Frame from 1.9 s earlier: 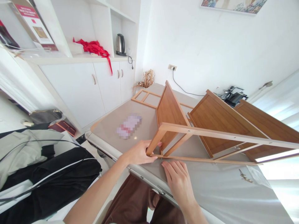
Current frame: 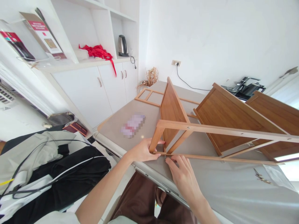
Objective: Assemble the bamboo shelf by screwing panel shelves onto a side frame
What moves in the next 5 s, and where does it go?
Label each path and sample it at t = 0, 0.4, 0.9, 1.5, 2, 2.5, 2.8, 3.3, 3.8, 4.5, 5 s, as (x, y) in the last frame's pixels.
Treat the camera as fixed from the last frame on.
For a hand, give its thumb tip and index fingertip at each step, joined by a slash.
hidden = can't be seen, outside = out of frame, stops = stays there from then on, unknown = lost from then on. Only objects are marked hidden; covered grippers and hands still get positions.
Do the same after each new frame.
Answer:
bamboo shelf frame with panels: (221, 129) (221, 129) (221, 129) (222, 129) (221, 129) (221, 129) (222, 128) (222, 129) (223, 127) (228, 118) (231, 119)
small dark screwdriver: (171, 159) (171, 159) (171, 158) (169, 157) (169, 157) (169, 158) (170, 157) (168, 158) (168, 156) (169, 155) (168, 154)
left hand: (160, 156)/(164, 143) (160, 156)/(164, 143) (160, 156)/(164, 143) (160, 155)/(164, 143) (160, 156)/(164, 144) (160, 156)/(164, 143) (160, 156)/(164, 141) (160, 155)/(164, 141) (160, 154)/(163, 140) (161, 150)/(165, 137) (163, 148)/(163, 137)
right hand: (173, 163)/(167, 161) (172, 163)/(167, 161) (172, 163)/(167, 162) (171, 162)/(167, 162) (170, 162)/(167, 162) (171, 162)/(167, 162) (171, 162)/(167, 162) (169, 162)/(166, 163) (170, 161)/(167, 161) (169, 158)/(167, 157) (171, 158)/(166, 156)

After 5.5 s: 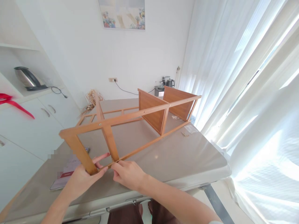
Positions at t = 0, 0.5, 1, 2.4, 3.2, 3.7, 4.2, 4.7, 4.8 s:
bamboo shelf frame with panels: (147, 112) (147, 113) (148, 112) (147, 115) (148, 117) (149, 117) (151, 119) stops
small dark screwdriver: hidden hidden hidden (158, 153) (176, 137) (170, 141) (171, 141) (164, 131) (165, 131)
left hand: (106, 166)/(106, 155) (107, 165)/(105, 155) (106, 166)/(107, 155) (106, 168)/(102, 173) (163, 143)/(156, 136) (162, 138)/(158, 139) (162, 139)/(158, 139) stops
right hand: (116, 171)/(115, 171) (117, 172)/(114, 171) (118, 172)/(114, 173) (155, 152)/(155, 156) (174, 136)/(171, 136) (167, 140)/(164, 142) (168, 139)/(166, 140) (163, 128)/(162, 129) (163, 129)/(163, 130)

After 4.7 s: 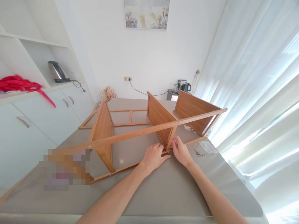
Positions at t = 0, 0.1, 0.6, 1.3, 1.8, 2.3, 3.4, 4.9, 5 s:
small dark screwdriver: (173, 145) (174, 145) (178, 153) (173, 155) (171, 155) (174, 154) (179, 157) stops
left hand: (169, 157)/(163, 152) (169, 156)/(163, 152) (164, 156)/(163, 150) (166, 155)/(163, 141) (165, 155)/(163, 144) stops
right hand: (172, 141)/(171, 142) (173, 142)/(172, 143) (180, 151)/(176, 155) (170, 154)/(169, 156) (169, 152)/(170, 156) (170, 153)/(171, 155) (174, 156)/(172, 158) stops

